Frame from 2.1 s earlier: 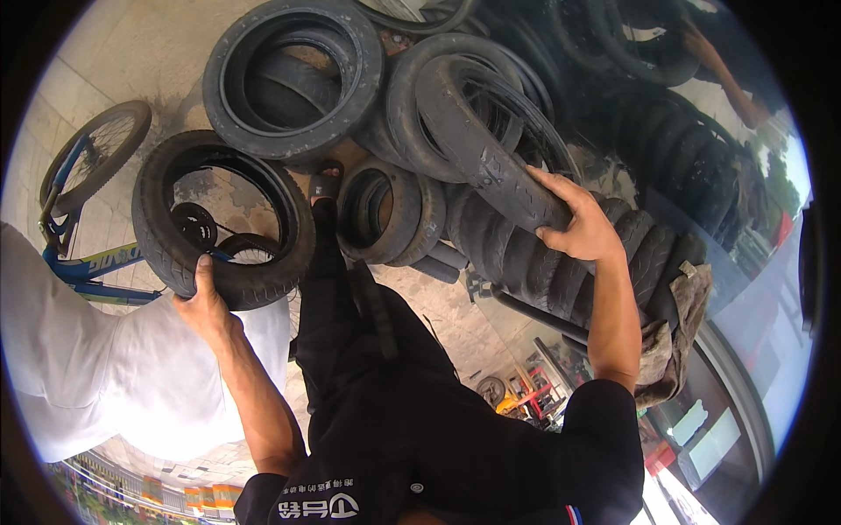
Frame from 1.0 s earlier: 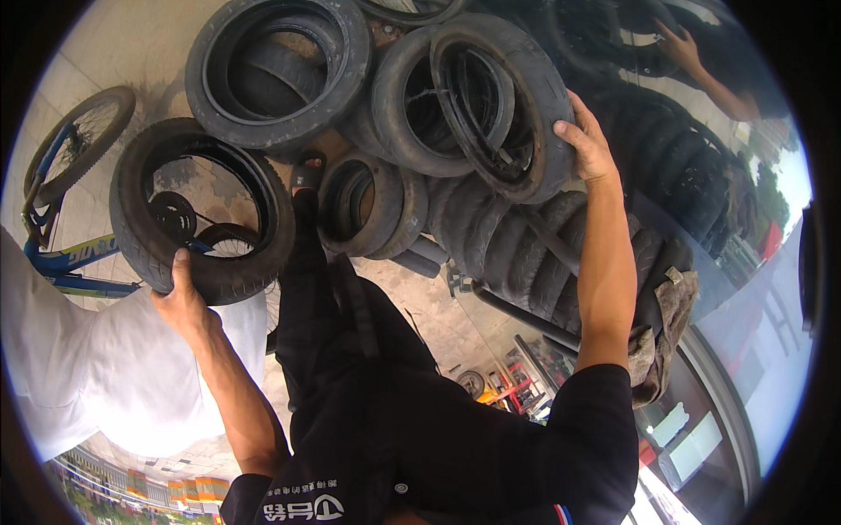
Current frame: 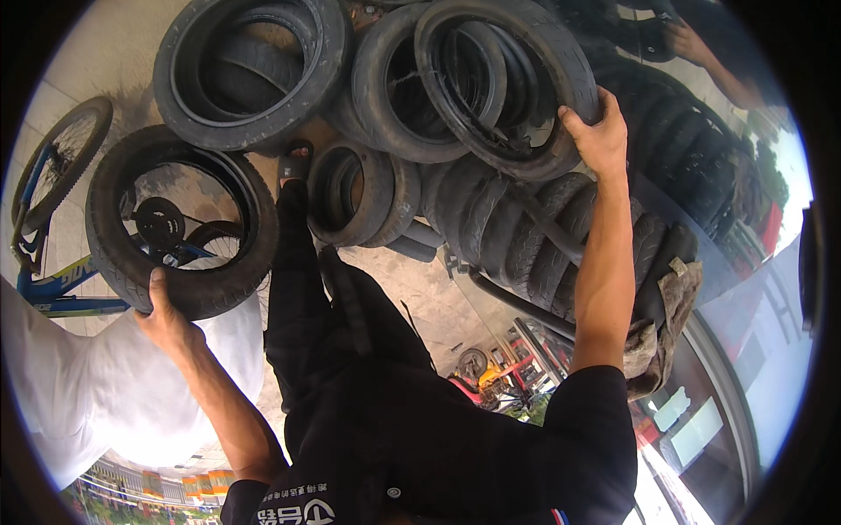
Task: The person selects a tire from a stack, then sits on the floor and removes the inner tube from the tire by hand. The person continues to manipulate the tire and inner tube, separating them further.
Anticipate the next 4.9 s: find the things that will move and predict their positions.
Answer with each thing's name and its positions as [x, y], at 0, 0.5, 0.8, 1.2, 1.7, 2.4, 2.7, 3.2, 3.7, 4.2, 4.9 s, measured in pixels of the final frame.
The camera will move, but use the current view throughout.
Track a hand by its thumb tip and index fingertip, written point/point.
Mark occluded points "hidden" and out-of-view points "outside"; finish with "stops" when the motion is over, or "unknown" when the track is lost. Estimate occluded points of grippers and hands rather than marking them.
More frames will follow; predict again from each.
black tire with patterned tread: [183, 222] [182, 221] [181, 221] [180, 221] [180, 219] [178, 220] [178, 222] [181, 221] [173, 224] [179, 250] [169, 228]
worn gray tire with torn bead: [506, 89] [502, 93] [484, 95] [477, 93] [440, 94] [416, 110] [406, 114] [491, 102] [533, 76] [481, 63] [251, 63]
left hand: [156, 270]/[145, 270] [153, 271]/[144, 271] [150, 271]/[144, 272] [147, 274]/[142, 270] [143, 272]/[141, 271] [138, 271]/[137, 272] [139, 270]/[137, 271] [144, 270]/[140, 267] [153, 265]/[145, 275] [164, 257]/[149, 270] [164, 254]/[147, 272]
right hand: [563, 109]/[594, 89] [549, 119]/[581, 93] [507, 145]/[553, 110] [492, 156]/[541, 116] [419, 182]/[475, 136] [361, 198]/[400, 148] [344, 202]/[377, 147] [491, 187]/[519, 118] [536, 144]/[567, 100] [477, 126]/[506, 79] [300, 131]/[256, 122]

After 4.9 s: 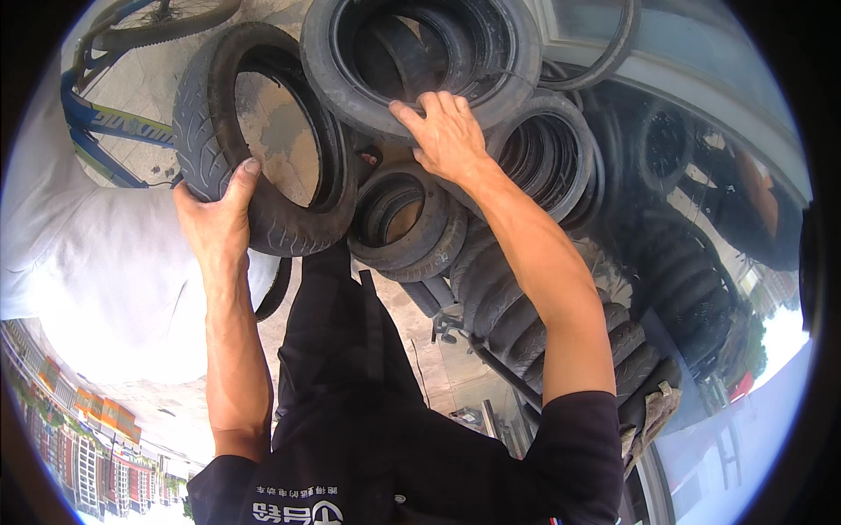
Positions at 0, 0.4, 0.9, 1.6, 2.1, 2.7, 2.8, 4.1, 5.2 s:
worn dusty narrow tire: [536, 157] [536, 157] [539, 168] [562, 188] [568, 187] [570, 186] [570, 186] [559, 187] [593, 179]
left hand: [251, 158]/[203, 167] [251, 161]/[206, 170] [241, 161]/[202, 167] [241, 154]/[207, 160] [239, 153]/[203, 159] [233, 154]/[201, 160] [234, 153]/[202, 159] [225, 150]/[203, 150] [228, 147]/[198, 152]
right hand: [424, 140]/[397, 107] [446, 158]/[475, 123] [493, 217]/[521, 198] [592, 237]/[599, 212] [593, 229]/[622, 221] [603, 228]/[625, 218] [603, 228]/[625, 218] [583, 231]/[605, 226] [583, 230]/[605, 206]

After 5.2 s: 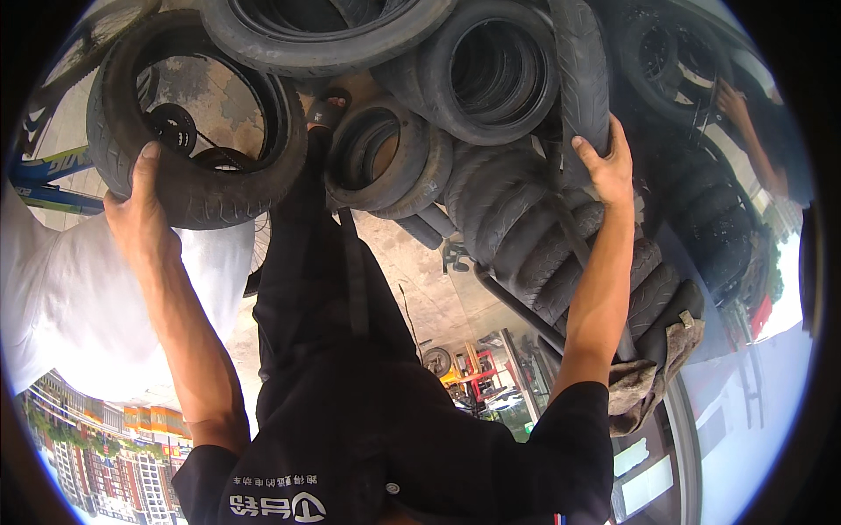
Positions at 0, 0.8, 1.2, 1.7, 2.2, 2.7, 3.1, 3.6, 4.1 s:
black tire with patterned tread: [197, 118] [187, 145] [187, 118] [196, 112] [194, 112] [190, 112] [198, 108] [198, 111] [235, 244]
worn gray tire with torn bead: [328, 13] [328, 13] outside [530, 47] [531, 89] [536, 87] [536, 87] hidden hidden
worn dusty narrow tire: [581, 81] [514, 80] [522, 76] [522, 76] hidden hidden hidden hidden hidden
dark tire with white scuffs: hidden hidden hidden outside outside outside [545, 12] [548, 97] [560, 113]
left hand: [150, 145]/[136, 158] [170, 136]/[145, 160] [173, 131]/[139, 161] [163, 131]/[141, 152] [158, 140]/[138, 163] [164, 140]/[140, 164] [163, 130]/[140, 155] [160, 130]/[139, 148] [206, 307]/[165, 273]
right hand: [574, 137]/[597, 109] [433, 91]/[477, 51] [356, 67]/[338, 30] [477, 145]/[500, 101] [461, 128]/[504, 98] [361, 59]/[349, 25] [491, 150]/[514, 106] [480, 148]/[515, 121] [432, 219]/[455, 195]

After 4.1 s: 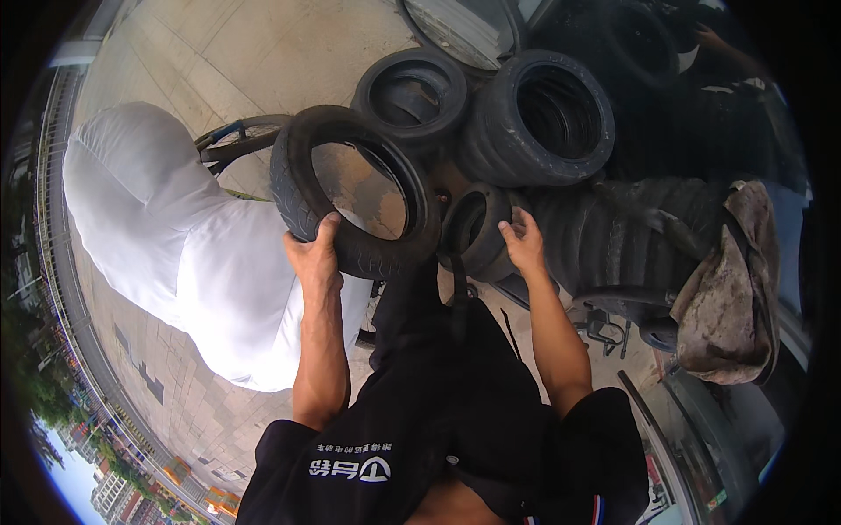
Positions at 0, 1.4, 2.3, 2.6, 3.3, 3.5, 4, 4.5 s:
black tire with patterned tread: [355, 192] [472, 453] [512, 488] [522, 493] [522, 501] [521, 503] outside [525, 497]
left hand: [330, 213]/[309, 216] [419, 498]/[410, 470] [479, 518]/[486, 503] [495, 522]/[507, 504] outside/[512, 512] outside/[512, 515] outside/[517, 518] [495, 524]/[509, 511]
right hand: [499, 222]/[514, 205] [539, 420]/[573, 375] [555, 467]/[583, 453] [560, 475]/[582, 465] [561, 486]/[584, 477] [562, 485]/[583, 482] [556, 482]/[554, 474] [562, 481]/[564, 473]

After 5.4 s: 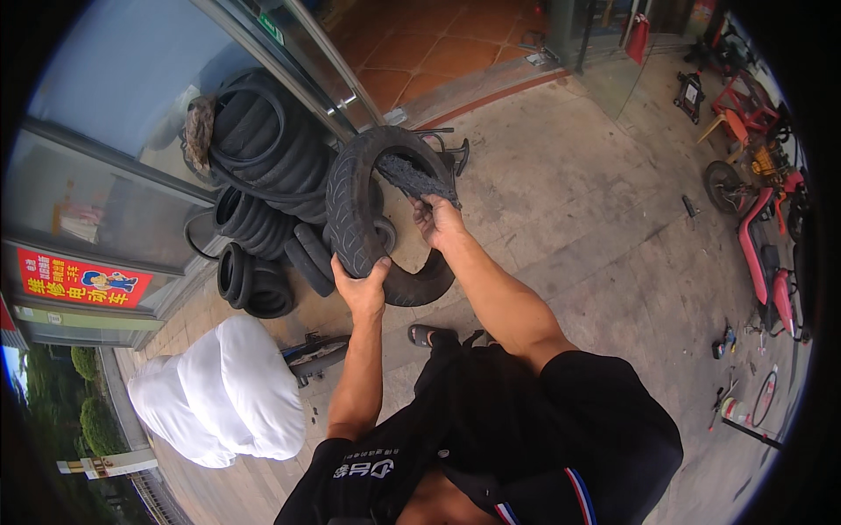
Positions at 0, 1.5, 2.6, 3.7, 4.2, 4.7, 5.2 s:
black tire with patterned tread: [393, 215] [400, 244] [346, 245] [417, 212] [420, 211] [399, 202] [415, 222]
torn black rubber strip: [415, 179] [568, 255] [380, 269] stops
left hand: [384, 256]/[348, 242] [379, 242]/[349, 247] [291, 298]/[310, 286] [371, 291]/[388, 286] [375, 289]/[392, 288] [373, 287]/[400, 283] [377, 294]/[395, 293]
right hand: [424, 196]/[420, 194] [571, 274]/[571, 269] [399, 206]/[414, 185] [335, 180]/[364, 181] [351, 182]/[374, 189] [385, 179]/[394, 177] [358, 192]/[379, 193]

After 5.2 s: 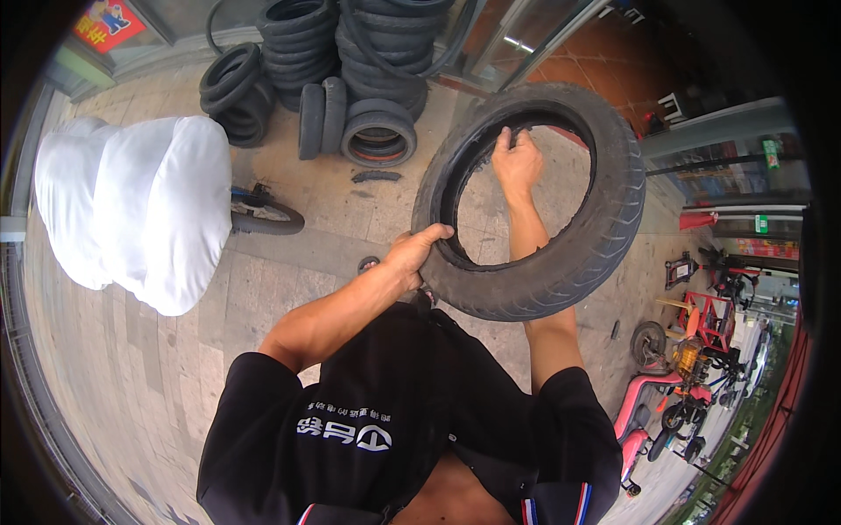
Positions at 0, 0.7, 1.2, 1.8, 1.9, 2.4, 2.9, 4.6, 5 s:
black tire with patterned tread: [528, 201] [475, 183] [443, 165] [461, 179] [465, 187] [471, 199] [458, 211] [474, 239] [477, 231]
left hand: [449, 227]/[450, 234] [419, 220]/[434, 236] [398, 208]/[410, 214] [334, 139]/[353, 132] [352, 145]/[366, 140] [401, 196]/[388, 156] [395, 214]/[376, 168] [423, 247]/[408, 191] [433, 248]/[422, 196]
right hand: [498, 128]/[508, 144] [525, 183]/[505, 174] [471, 215]/[506, 182] [534, 261]/[550, 215] [549, 271]/[561, 222] [547, 234]/[580, 189] [525, 238]/[553, 204] [527, 271]/[547, 228] [525, 269]/[547, 221]

